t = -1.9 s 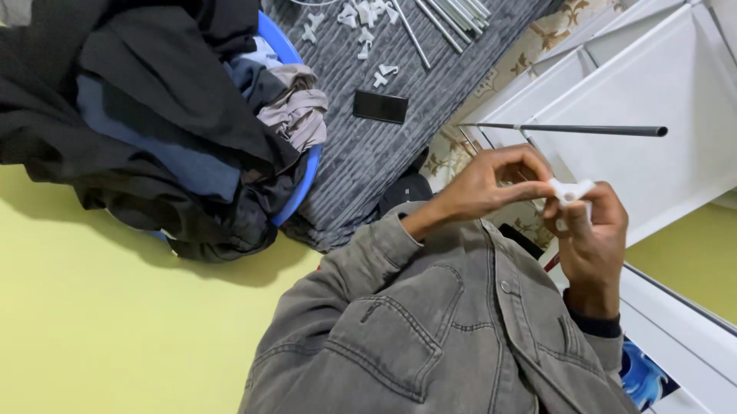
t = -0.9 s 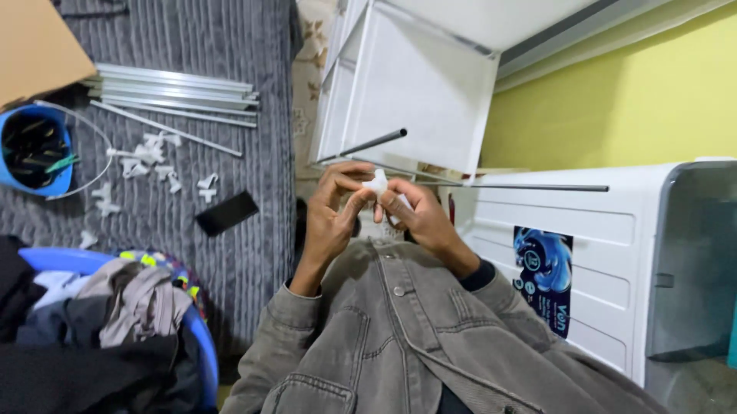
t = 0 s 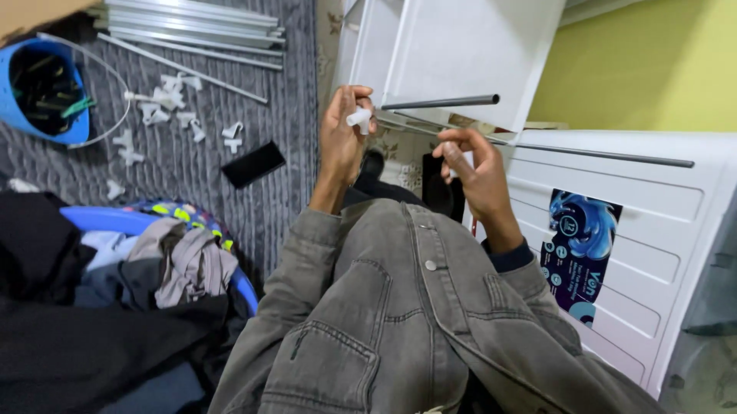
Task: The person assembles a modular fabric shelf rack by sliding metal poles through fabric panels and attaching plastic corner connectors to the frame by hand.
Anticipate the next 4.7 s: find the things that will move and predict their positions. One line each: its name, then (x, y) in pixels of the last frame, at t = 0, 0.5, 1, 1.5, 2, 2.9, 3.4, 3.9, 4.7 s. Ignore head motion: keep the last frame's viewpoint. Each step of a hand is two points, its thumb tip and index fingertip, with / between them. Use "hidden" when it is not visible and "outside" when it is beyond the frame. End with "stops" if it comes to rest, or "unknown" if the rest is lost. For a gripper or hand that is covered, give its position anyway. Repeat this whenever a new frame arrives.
white plastic corner connector: (359, 118) (376, 126) (396, 135) (420, 146) (466, 176) (517, 130) (519, 97) (506, 92) (498, 91)
white plastic corner connector: (462, 164) (469, 168) (477, 171) (485, 175) (490, 189) (543, 158) hidden hidden hidden
left hand: (346, 90)/(369, 92) (375, 108)/(382, 109) (428, 121)/(432, 116) (432, 147)/(444, 137) (468, 163)/(495, 146) (482, 119)/(478, 85) (484, 111)/(491, 83) (498, 101)/(500, 69) (494, 108)/(490, 74)
right hand: (446, 145)/(440, 137) (437, 129)/(436, 114) (450, 136)/(446, 117) (465, 159)/(449, 154) (473, 193)/(469, 147) (530, 142)/(514, 114) (533, 112)/(516, 75) (502, 112)/(518, 82) (508, 105)/(509, 85)

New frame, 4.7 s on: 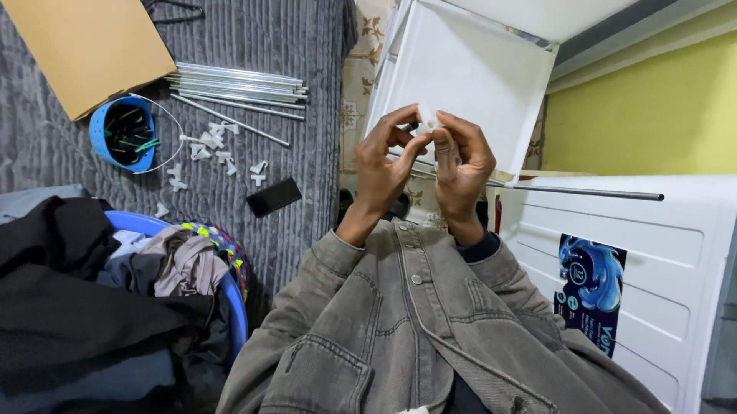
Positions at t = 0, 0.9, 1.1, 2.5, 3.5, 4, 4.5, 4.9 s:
white plastic corner connector: (427, 122) (428, 118) (425, 120) (419, 109) (409, 109) (417, 117) stops
white plastic corner connector: hidden hidden hidden (459, 157) (477, 172) (593, 191) (711, 205) (704, 196)
left hand: (427, 137)/(417, 107) (419, 136)/(422, 112) (419, 136)/(425, 110) (420, 108)/(402, 137) (405, 109)/(410, 110) (516, 175)/(509, 157) (671, 221)/(675, 186) (651, 211)/(658, 189)
right hand: (435, 133)/(440, 118) (425, 126)/(434, 114) (422, 128)/(426, 116) (478, 121)/(465, 107) (491, 164)/(481, 147) (608, 190)/(590, 174) (715, 209)/(707, 191) (704, 204)/(694, 182)

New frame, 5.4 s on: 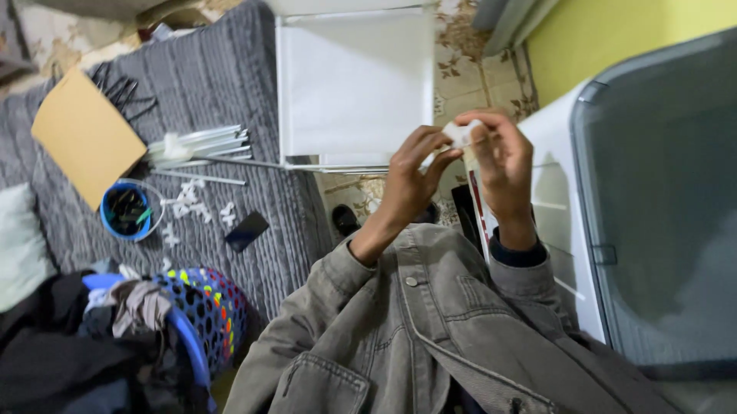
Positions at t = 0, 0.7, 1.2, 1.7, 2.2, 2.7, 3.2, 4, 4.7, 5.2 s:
right hand: (475, 128)/(465, 118) (483, 126)/(439, 125) (462, 138)/(449, 118) (459, 133)/(436, 118) (462, 132)/(441, 120) (461, 147)/(445, 118) (453, 146)/(454, 113) (447, 150)/(460, 104) (462, 128)/(453, 111) (457, 125)/(444, 112)

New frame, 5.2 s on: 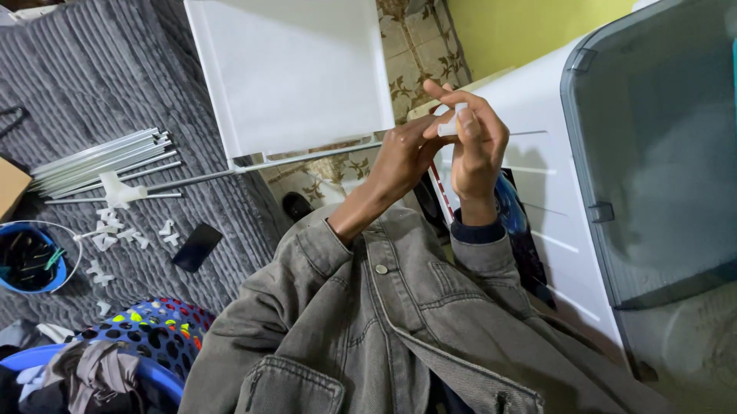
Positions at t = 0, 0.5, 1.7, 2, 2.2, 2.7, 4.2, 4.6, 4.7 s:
white plastic corner connector: (453, 122) (445, 119) (533, 81) (560, 70) stops
silver metal pole: (113, 198) (113, 198) (113, 198) (113, 198) (113, 198) (113, 198) (104, 144) (85, 97) (114, 91)
left hand: (447, 138)/(450, 118) (447, 137)/(450, 120) (385, 175)/(387, 164) (340, 197)/(342, 190) (247, 237)/(261, 227) (165, 200)/(170, 201) (200, 184)/(204, 183) (183, 165)/(197, 152) (183, 155)/(201, 131)
right hand: (467, 112)/(444, 98) (459, 110)/(439, 98) (509, 83)/(515, 71) (346, 183)/(347, 179) (271, 222)/(271, 217) (160, 207)/(170, 200) (130, 211)/(132, 190) (87, 239)/(67, 195) (100, 250)/(75, 201)

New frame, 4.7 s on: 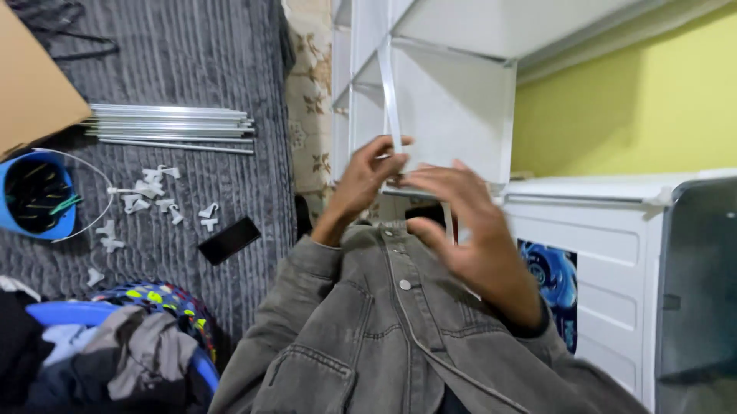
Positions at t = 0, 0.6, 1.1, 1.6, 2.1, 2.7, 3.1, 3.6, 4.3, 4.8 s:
white plastic corner connector: (483, 195) (483, 195) (483, 195) (493, 183) (491, 190) (493, 192) (498, 196) (492, 193) (496, 194) (507, 205)
silver metal pole: (390, 98) (489, 89) (483, 68) (517, 67) (507, 77) (517, 73) (515, 75) (501, 77) (508, 88) (522, 88)
left hand: (404, 161)/(409, 147) (483, 161)/(487, 149) (487, 169)/(488, 152) (495, 169)/(499, 168) (506, 215)/(503, 170) (507, 213)/(492, 155) (509, 216)/(492, 154) (506, 211)/(483, 162) (510, 209)/(489, 172) (512, 213)/(487, 189)
right hand: (410, 219)/(416, 176) (510, 127)/(470, 126) (479, 115)/(461, 105) (517, 91)/(499, 110) (510, 91)/(498, 116) (506, 96)/(495, 123) (500, 99)/(491, 128) (499, 102)/(491, 135) (502, 112)/(491, 143) (502, 125)/(488, 153)

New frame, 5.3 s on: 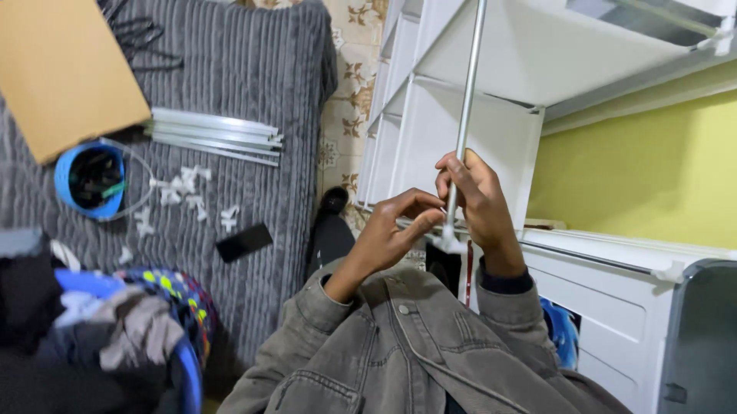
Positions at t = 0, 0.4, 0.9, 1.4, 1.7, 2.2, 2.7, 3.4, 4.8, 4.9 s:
silver metal pole: (465, 115) (469, 88) (475, 97) (474, 94) (474, 93) (474, 94) (475, 86) (470, 96) (468, 139) (468, 139)
left hand: (440, 215)/(442, 207) (437, 93)/(453, 104) outside outside/(495, 2) outside outside outside (465, 3)/outside (318, 251)/(326, 245) (311, 243)/(318, 238)
right hand: (456, 158)/(441, 167) (467, 98)/(459, 92) (475, 99)/(453, 101) (473, 101)/(449, 107) (471, 100)/(448, 106) (472, 99)/(448, 104) (474, 88)/(451, 91) (480, 90)/(455, 90) (364, 266)/(358, 266) (354, 255)/(349, 255)

